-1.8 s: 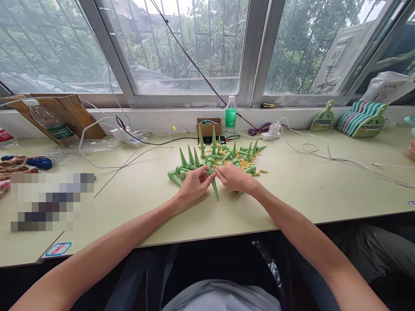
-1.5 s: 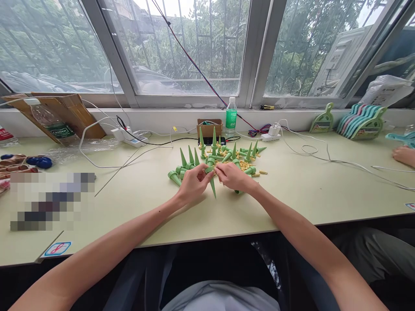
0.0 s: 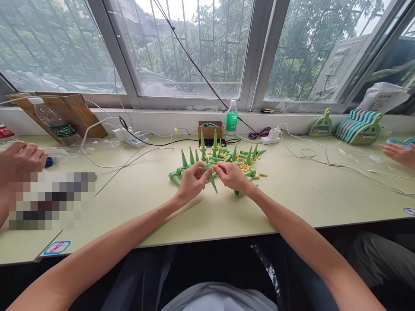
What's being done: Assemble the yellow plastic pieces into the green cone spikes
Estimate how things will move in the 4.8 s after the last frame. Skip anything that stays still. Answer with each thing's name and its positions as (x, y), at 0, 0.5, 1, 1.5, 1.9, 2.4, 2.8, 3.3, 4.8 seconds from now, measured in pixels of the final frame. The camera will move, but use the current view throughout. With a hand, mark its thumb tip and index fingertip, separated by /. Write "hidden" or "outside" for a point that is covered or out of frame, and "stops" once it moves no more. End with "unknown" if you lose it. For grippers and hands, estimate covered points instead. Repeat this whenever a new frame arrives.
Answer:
green plastic cone spike: (211, 178) (212, 180) (213, 183) (214, 186) (215, 187) (215, 187) (215, 187) (215, 188) (215, 191)
left hand: (213, 170)/(208, 173) (213, 171)/(207, 175) (215, 175)/(211, 177) (216, 178)/(211, 182) (216, 179)/(211, 182) (217, 180)/(212, 182) stops
right hand: (214, 167)/(221, 176) (214, 168)/(221, 177) (216, 172)/(222, 181) (217, 174)/(221, 183) (217, 174)/(220, 182) (218, 176)/(222, 183) (217, 175)/(221, 183) (218, 176)/(222, 184) (219, 180)/(222, 187)

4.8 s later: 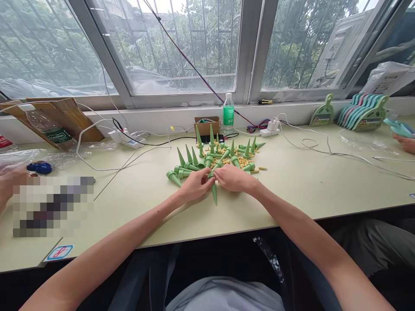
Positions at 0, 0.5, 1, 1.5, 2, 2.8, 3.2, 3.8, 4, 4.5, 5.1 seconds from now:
green plastic cone spike: (214, 187) (211, 182) (211, 179) stops
left hand: (216, 178)/(210, 182) (213, 173)/(210, 175) (213, 171)/(208, 172) (212, 171)/(208, 172) (211, 168)/(205, 171) (211, 168)/(205, 171) (212, 169)/(206, 172) (210, 168)/(206, 170) (211, 169)/(205, 170) (211, 170)/(206, 172) (213, 171)/(207, 174)
right hand: (218, 176)/(222, 183) (214, 168)/(219, 177) (214, 165)/(219, 173) (214, 163)/(217, 171) (212, 164)/(215, 171) (213, 165)/(216, 171) (213, 164)/(219, 171) stops

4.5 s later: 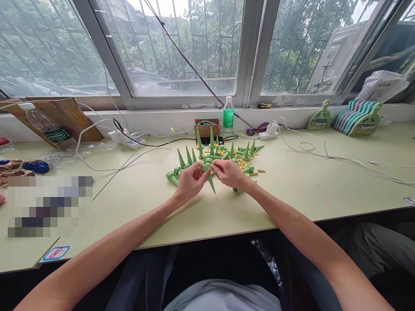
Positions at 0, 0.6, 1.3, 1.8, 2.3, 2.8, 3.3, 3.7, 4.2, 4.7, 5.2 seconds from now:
green plastic cone spike: (210, 179) (210, 180) (210, 180) (211, 185) (211, 187) (212, 188) (212, 189) (212, 189) (212, 189) (212, 188) (209, 180)
left hand: (211, 172)/(205, 174) (212, 173)/(207, 175) (213, 173)/(207, 175) (214, 176)/(210, 177) (215, 177)/(211, 179) (215, 178)/(211, 181) (215, 178)/(211, 181) (216, 179)/(210, 182) (216, 179)/(211, 182) (216, 178)/(211, 181) (210, 170)/(206, 172)
right hand: (212, 167)/(219, 173) (213, 169)/(219, 175) (214, 169)/(219, 176) (215, 174)/(219, 180) (217, 177)/(219, 182) (218, 178)/(220, 183) (218, 179)/(220, 183) (218, 179)/(220, 183) (218, 180)/(220, 184) (218, 179)/(220, 184) (212, 167)/(215, 175)

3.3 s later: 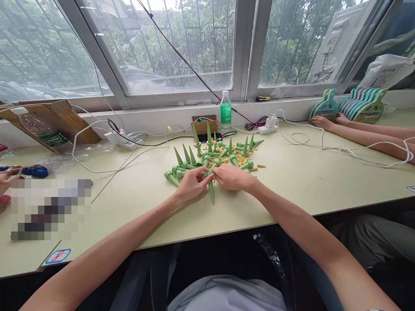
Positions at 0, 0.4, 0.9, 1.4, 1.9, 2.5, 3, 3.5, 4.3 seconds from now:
green plastic cone spike: (211, 187) (212, 186) (211, 186) (211, 186) (207, 177) (207, 176) (206, 174) (209, 177) (209, 174)
left hand: (214, 176)/(210, 179) (214, 176)/(209, 180) (214, 176)/(210, 180) (214, 176)/(210, 178) (208, 168)/(204, 170) (208, 167)/(204, 170) (205, 162)/(202, 167) (209, 168)/(206, 171) (210, 170)/(207, 170)
right hand: (217, 176)/(220, 181) (217, 176)/(219, 181) (217, 177)/(220, 181) (217, 176)/(219, 181) (211, 165)/(213, 172) (211, 163)/(216, 173) (205, 165)/(209, 169) (206, 159)/(218, 174) (209, 159)/(220, 174)

